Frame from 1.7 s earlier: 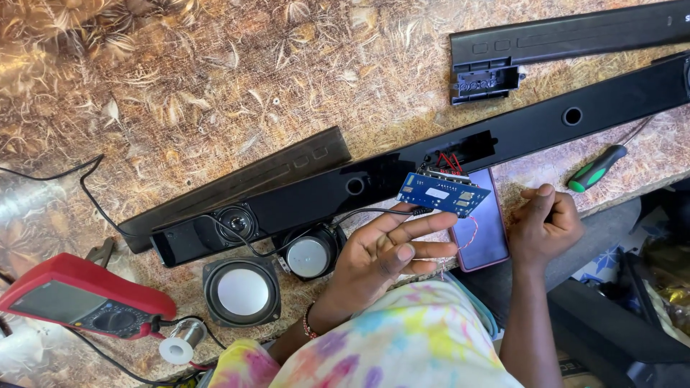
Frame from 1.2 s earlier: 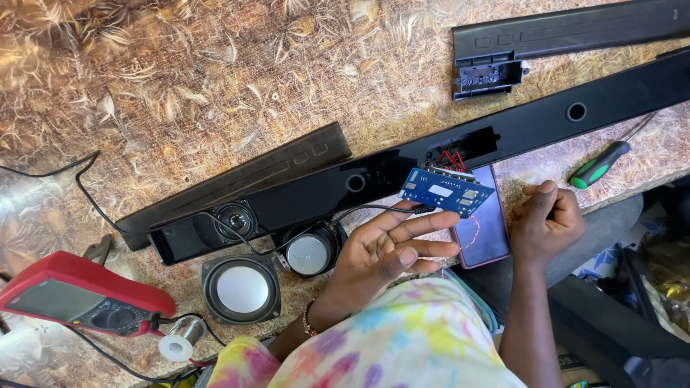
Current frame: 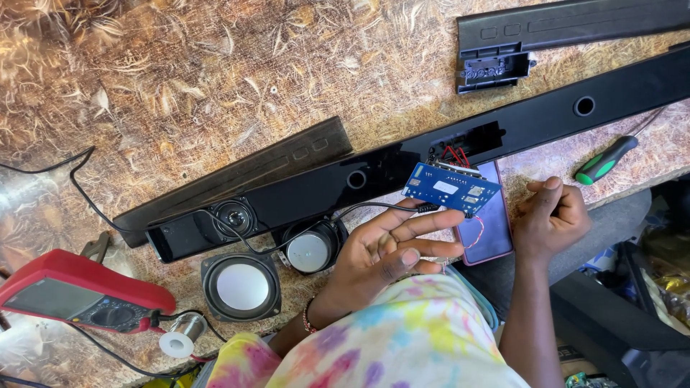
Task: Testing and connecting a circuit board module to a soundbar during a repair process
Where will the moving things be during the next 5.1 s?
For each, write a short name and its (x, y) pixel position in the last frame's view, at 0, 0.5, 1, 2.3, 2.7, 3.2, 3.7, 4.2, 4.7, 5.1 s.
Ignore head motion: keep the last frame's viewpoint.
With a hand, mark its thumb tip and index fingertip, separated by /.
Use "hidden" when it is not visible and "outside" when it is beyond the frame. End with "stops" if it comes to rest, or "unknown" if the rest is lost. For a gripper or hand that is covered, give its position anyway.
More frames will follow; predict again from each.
blue circuit board with LED display: (452, 188) (452, 188) (451, 188) (453, 199) (458, 229) (444, 218) (440, 215) (442, 221) (437, 226) (438, 230)
left hand: (414, 251)/(434, 210) (410, 244)/(434, 211) (411, 241)/(434, 211) (413, 240)/(424, 213) (418, 233)/(427, 224) (408, 218)/(416, 222) (404, 217)/(414, 220) (407, 225)/(416, 219) stops

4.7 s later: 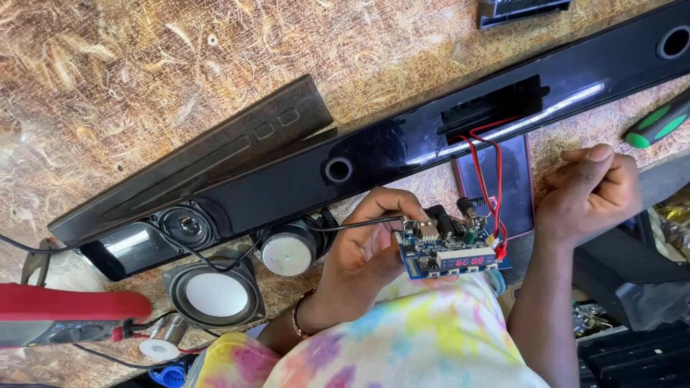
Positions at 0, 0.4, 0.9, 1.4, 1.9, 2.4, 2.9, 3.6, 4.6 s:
blue circuit board with LED display: (450, 248) (449, 248) (457, 233) (454, 230) (465, 229) (452, 224) (438, 232) (435, 234) (439, 237)
left hand: (408, 247)/(419, 219) (410, 245)/(421, 220) (415, 240)/(419, 219) (413, 238)/(416, 214) (421, 236)/(426, 217) (421, 259)/(419, 229) (400, 244)/(410, 229) (396, 235)/(422, 233) (404, 257)/(410, 226)
right hand: (603, 152)/(572, 158) (603, 153)/(573, 157) (602, 153)/(572, 158) (603, 152)/(573, 158) (624, 288)/(590, 221) (524, 201)/(517, 205) (514, 227)/(511, 223) (508, 260)/(511, 238) (518, 244)/(517, 236)

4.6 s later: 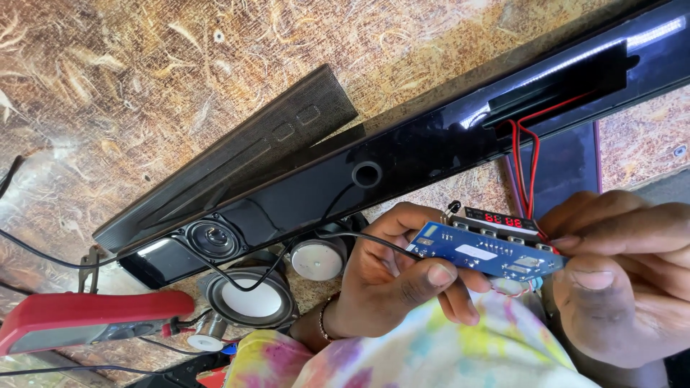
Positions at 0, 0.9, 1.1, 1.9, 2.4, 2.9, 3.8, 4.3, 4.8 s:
blue circuit board with LED display: (485, 247) (477, 231) (476, 235) (474, 232) (476, 224) (478, 219) (478, 226) (476, 226) (480, 236)
left hand: (444, 273)/(450, 233) (441, 258)/(444, 202) (435, 260)/(443, 210) (457, 297)/(470, 198) (456, 274)/(471, 195) (455, 271)/(470, 191) (453, 272)/(472, 192) (452, 276)/(471, 195) (460, 299)/(478, 204)
right hand: (587, 258)/(583, 244) (580, 259)/(557, 206) (554, 276)/(534, 231) (511, 258)/(516, 246) (521, 250)/(554, 206) (510, 247)/(556, 201) (517, 263)/(554, 214) (518, 260)/(550, 210) (520, 258)/(549, 207)

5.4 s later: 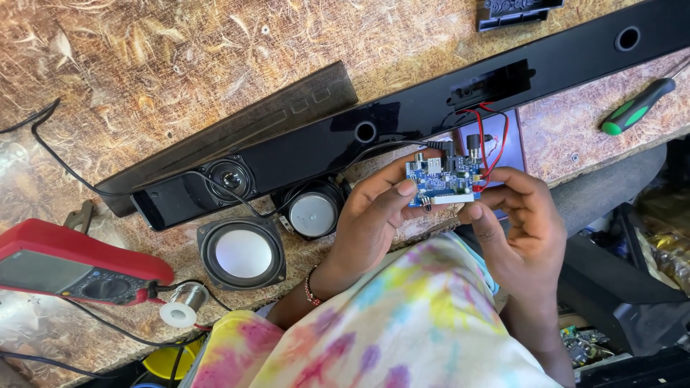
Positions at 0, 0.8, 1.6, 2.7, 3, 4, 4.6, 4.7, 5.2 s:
blue circuit board with LED display: (443, 179) (455, 181) (465, 182) stops
left hand: (411, 190)/(437, 154) (422, 194)/(446, 163) (440, 203)/(446, 157) (443, 204)/(446, 158) (441, 202)/(446, 156) (438, 205)/(445, 161) (436, 203)/(446, 161) (439, 203)/(446, 159) (442, 200)/(445, 159)
right hand: (473, 205)/(493, 169) (484, 197)/(502, 162) (490, 191)/(509, 154) (493, 190)/(511, 153) (493, 190)/(512, 155) (493, 195)/(512, 160) stops

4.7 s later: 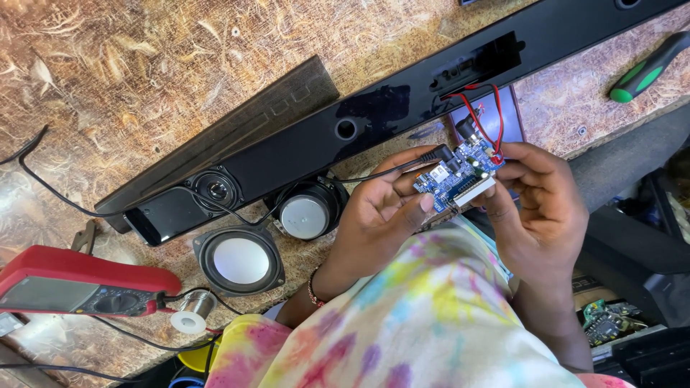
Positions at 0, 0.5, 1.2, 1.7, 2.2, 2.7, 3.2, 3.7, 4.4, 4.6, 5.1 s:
blue circuit board with LED display: (458, 175) (459, 175) (457, 173) (457, 179) (459, 183) (476, 169) (474, 170) (470, 165) (470, 161) stops
left hand: (429, 199)/(437, 150) (431, 197)/(436, 150) (426, 192)/(433, 154) (409, 182)/(439, 152) (404, 184)/(435, 160) (432, 201)/(435, 187) (432, 204)/(430, 190) (427, 202)/(426, 183) stops
right hand: (488, 185)/(510, 148) (490, 184)/(510, 147) (488, 185)/(509, 146) (491, 194)/(514, 169) (492, 200)/(509, 181) (518, 179)/(513, 192) (542, 188)/(508, 197) (556, 198)/(559, 167) (527, 207)/(572, 168) (535, 213)/(606, 168) (540, 212)/(566, 161)

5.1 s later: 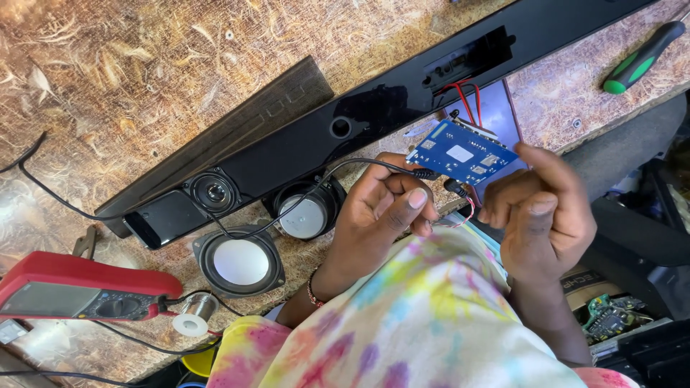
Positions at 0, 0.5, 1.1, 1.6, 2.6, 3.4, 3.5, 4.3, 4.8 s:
blue circuit board with LED display: (461, 153) (463, 152) (446, 156) (432, 161) (432, 160) (428, 156) (427, 155) (432, 159) (434, 159)
left hand: (420, 196)/(418, 177) (419, 196)/(418, 174) (414, 193)/(420, 177) (411, 184)/(414, 187) (413, 185)/(417, 189) (412, 187)/(418, 179) (412, 185)/(418, 181) (414, 189)/(419, 182) (415, 191)/(420, 185)
right hand: (533, 203)/(558, 152) (522, 202)/(568, 173) (505, 199)/(550, 168) (514, 206)/(503, 167) (502, 219)/(519, 150) (486, 208)/(493, 155) (485, 207)/(491, 157) (495, 204)/(497, 156) (496, 202)/(498, 153)

